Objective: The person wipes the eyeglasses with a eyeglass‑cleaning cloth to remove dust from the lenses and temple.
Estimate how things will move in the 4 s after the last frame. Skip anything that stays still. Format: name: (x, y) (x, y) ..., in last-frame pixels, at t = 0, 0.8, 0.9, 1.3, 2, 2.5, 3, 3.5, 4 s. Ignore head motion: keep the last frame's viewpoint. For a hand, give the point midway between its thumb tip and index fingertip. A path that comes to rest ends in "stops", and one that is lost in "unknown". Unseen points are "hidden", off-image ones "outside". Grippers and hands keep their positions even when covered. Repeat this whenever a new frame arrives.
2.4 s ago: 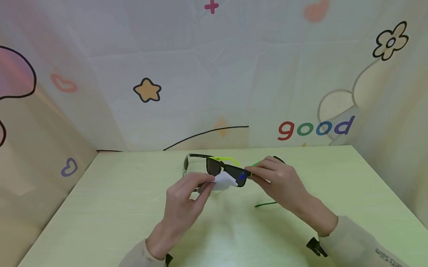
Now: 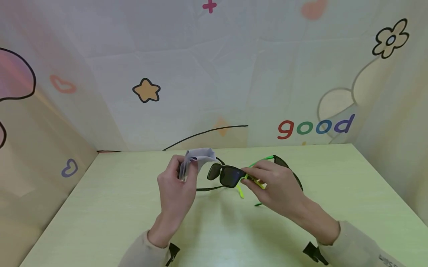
white cleaning cloth: (200, 157) (219, 169) (221, 168) (234, 177) (221, 169) (230, 173) (230, 175) (227, 173) (234, 177)
left hand: (197, 162) (227, 173) (228, 174) (239, 186) (227, 176) (235, 183) (235, 186) (231, 181) (238, 184)
right hand: (241, 175) (242, 174) (242, 174) (245, 173) (246, 171) (246, 172) (248, 170) (247, 171) (247, 174)

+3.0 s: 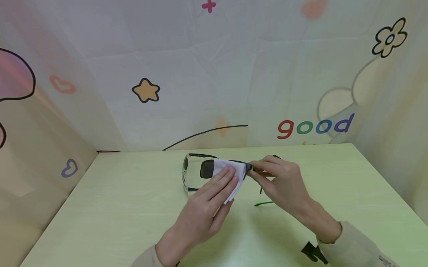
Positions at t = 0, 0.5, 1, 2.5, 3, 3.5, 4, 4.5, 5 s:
black sunglasses with neon yellow temples: (218, 168) (226, 170) (218, 175) (228, 165) (232, 163) (233, 166) stops
white cleaning cloth: (230, 175) (227, 172) (234, 177) (211, 170) (210, 169) (220, 169) (218, 168) (214, 167) (219, 167)
left hand: (235, 185) (231, 180) (237, 183) (215, 174) (215, 172) (224, 175) (222, 173) (217, 169) (222, 172)
right hand: (248, 169) (247, 171) (247, 174) (256, 167) (260, 165) (259, 167) (261, 168) (264, 165) (265, 168)

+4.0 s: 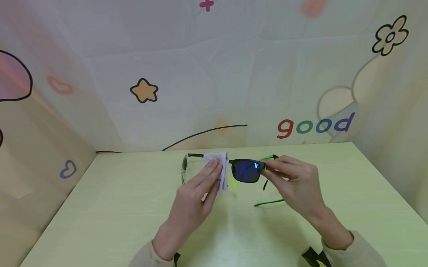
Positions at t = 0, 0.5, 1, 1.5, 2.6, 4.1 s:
black sunglasses with neon yellow temples: (231, 165) (234, 163) (233, 166) (234, 171) (233, 168) (231, 187)
white cleaning cloth: (217, 168) (213, 167) (218, 167) (222, 170) (211, 165) (225, 190)
left hand: (221, 173) (216, 170) (221, 173) (226, 176) (213, 168) (227, 178)
right hand: (260, 168) (264, 166) (264, 168) (260, 173) (262, 174) (255, 181)

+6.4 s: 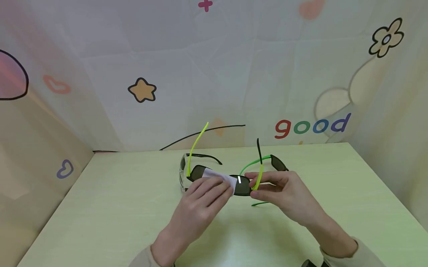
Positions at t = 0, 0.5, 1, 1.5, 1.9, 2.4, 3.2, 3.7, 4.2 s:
black sunglasses with neon yellow temples: (221, 181) (214, 183) (213, 186) (214, 185) (214, 185) (213, 188) (214, 187) (214, 189) (216, 186)
white cleaning cloth: (221, 180) (229, 182) (231, 182) (229, 188) (228, 188) (229, 188) (229, 195) stops
left hand: (229, 186) (233, 189) (236, 189) (234, 193) (233, 190) (235, 192) (233, 193) stops
right hand: (250, 188) (244, 190) (242, 189) (244, 192) (242, 191) stops

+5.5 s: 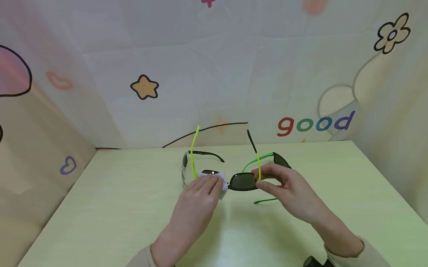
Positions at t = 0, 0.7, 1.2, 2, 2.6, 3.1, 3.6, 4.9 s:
black sunglasses with neon yellow temples: (228, 182) (229, 183) (231, 184) (233, 184) (235, 186) (237, 188) (245, 192) (265, 199)
white cleaning cloth: (217, 181) (220, 183) (219, 183) (221, 182) (223, 185) (225, 188) (237, 198) (243, 223)
left hand: (218, 183) (216, 180) (218, 185) (219, 185) (220, 187) (222, 188) (231, 194) (234, 214)
right hand: (252, 178) (252, 176) (253, 174) (255, 175) (256, 174) (257, 173) (260, 166) (264, 161)

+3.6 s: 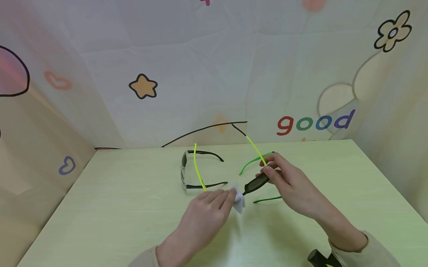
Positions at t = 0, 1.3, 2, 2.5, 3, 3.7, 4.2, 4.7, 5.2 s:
black sunglasses with neon yellow temples: (244, 191) (265, 199) (253, 186) (252, 186) (252, 185) (264, 184) (268, 184) (265, 183) (256, 182)
white cleaning cloth: (236, 198) (242, 222) (242, 220) (245, 221) (248, 221) (234, 218) (224, 217) (231, 216) (243, 217)
left hand: (230, 193) (233, 214) (232, 209) (236, 213) (240, 214) (226, 210) (221, 208) (225, 206) (238, 208)
right hand: (259, 166) (263, 161) (250, 176) (248, 177) (248, 176) (259, 172) (263, 172) (261, 171) (254, 171)

